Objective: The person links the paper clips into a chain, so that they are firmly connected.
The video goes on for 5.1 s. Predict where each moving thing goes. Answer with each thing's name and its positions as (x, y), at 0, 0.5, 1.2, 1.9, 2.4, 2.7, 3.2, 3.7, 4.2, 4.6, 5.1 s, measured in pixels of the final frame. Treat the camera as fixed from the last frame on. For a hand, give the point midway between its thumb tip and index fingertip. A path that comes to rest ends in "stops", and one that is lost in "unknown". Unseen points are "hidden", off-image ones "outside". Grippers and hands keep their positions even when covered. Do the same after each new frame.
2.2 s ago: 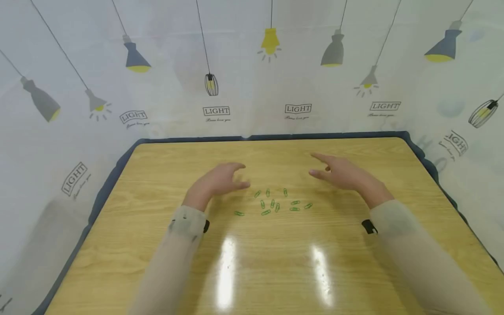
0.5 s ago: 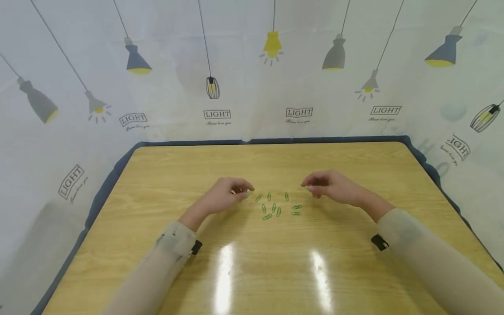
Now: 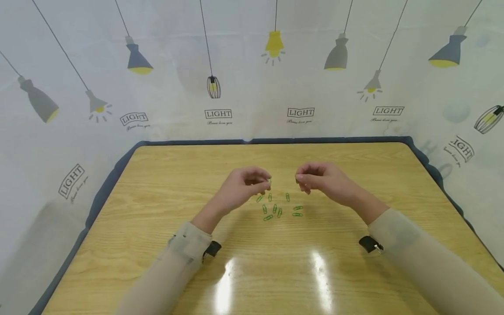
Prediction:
green paper clip: (269, 182) (276, 183) (280, 180) (279, 182) (280, 182) (277, 182) (281, 183) hidden hidden hidden hidden
green paper clip: (297, 180) (286, 175) (284, 177) (284, 177) (283, 177) (283, 181) (283, 179) (282, 179) (275, 178) stops
left hand: (270, 181) (275, 179) (278, 178) (277, 178) (276, 177) (274, 176) (279, 185) (280, 178) (273, 179) stops
right hand: (295, 178) (288, 173) (285, 175) (284, 174) (286, 177) (286, 183) (287, 178) (284, 177) (287, 191) (297, 206) (296, 200)

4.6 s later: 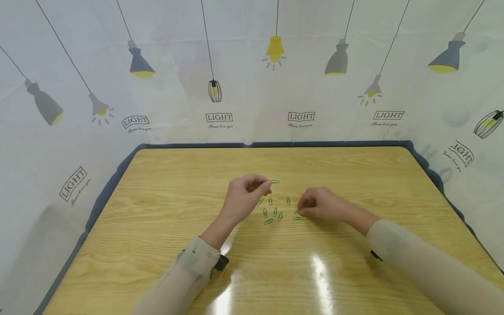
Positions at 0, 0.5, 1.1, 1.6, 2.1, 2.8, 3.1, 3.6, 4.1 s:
green paper clip: (298, 212) (297, 209) (280, 182) (283, 183) (285, 180) (282, 179) (280, 180) (276, 181) (275, 184)
left hand: (271, 183) (272, 183) (273, 184) (274, 185) (274, 188) (281, 182) (278, 182) (274, 182) (273, 185)
right hand: (297, 209) (297, 203) (281, 181) (283, 182) (287, 178) (284, 180) (286, 183) (293, 199) (297, 215)

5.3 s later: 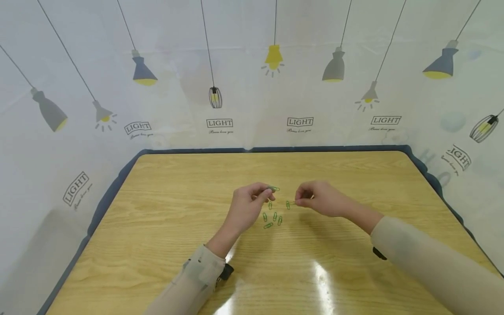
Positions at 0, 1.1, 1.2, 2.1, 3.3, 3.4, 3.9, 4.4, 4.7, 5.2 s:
green paper clip: (292, 203) (281, 189) (281, 189) (285, 181) (281, 180) (281, 181) (281, 183) (278, 183) stops
right hand: (295, 201) (283, 188) (284, 188) (288, 180) (286, 180) (286, 180) (288, 185) (291, 194) (289, 198) (286, 201)

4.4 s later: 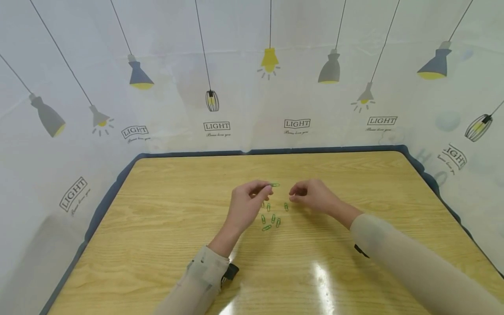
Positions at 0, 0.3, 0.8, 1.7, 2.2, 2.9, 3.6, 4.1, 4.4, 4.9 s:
green paper clip: (286, 207) (286, 207) (286, 207) (289, 206) (289, 206) (293, 205) (282, 184) stops
right hand: (289, 195) (286, 200) (284, 203) (288, 203) (287, 203) (290, 201) (285, 180) (279, 180) stops

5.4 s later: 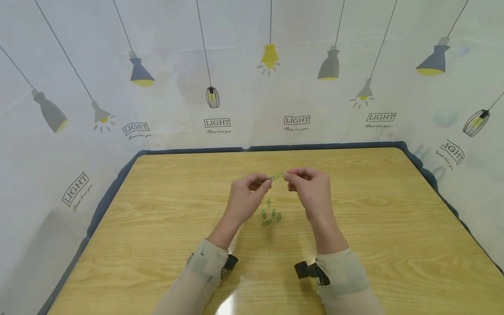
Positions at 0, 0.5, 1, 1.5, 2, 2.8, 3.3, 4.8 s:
green paper clip: (281, 175) (281, 172) (278, 171) (271, 172) (265, 173) stops
green paper clip: (278, 217) (278, 217) (278, 217) (278, 217) (278, 217) (277, 218) (282, 175) (270, 174)
left hand: (272, 180) (278, 176) (276, 173) (267, 173) (262, 174) stops
right hand: (285, 173) (284, 170) (281, 170) (280, 171) (275, 195) (279, 214) (284, 176) (275, 175)

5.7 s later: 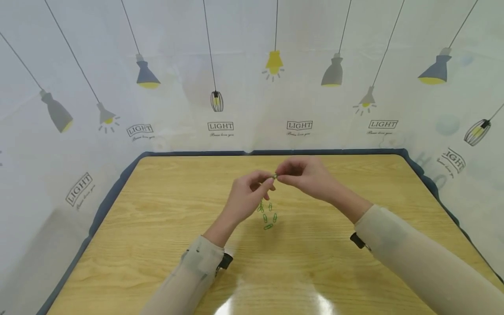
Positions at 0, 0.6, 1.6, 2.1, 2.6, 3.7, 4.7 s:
green paper clip: (275, 176) (266, 179) stops
green paper clip: (275, 218) (275, 218) (275, 218) (275, 218) (283, 193) (271, 166) (266, 177)
left hand: (274, 178) (264, 179) stops
right hand: (276, 177) (277, 189) (273, 213) (277, 215) (282, 191) (270, 164) (268, 175)

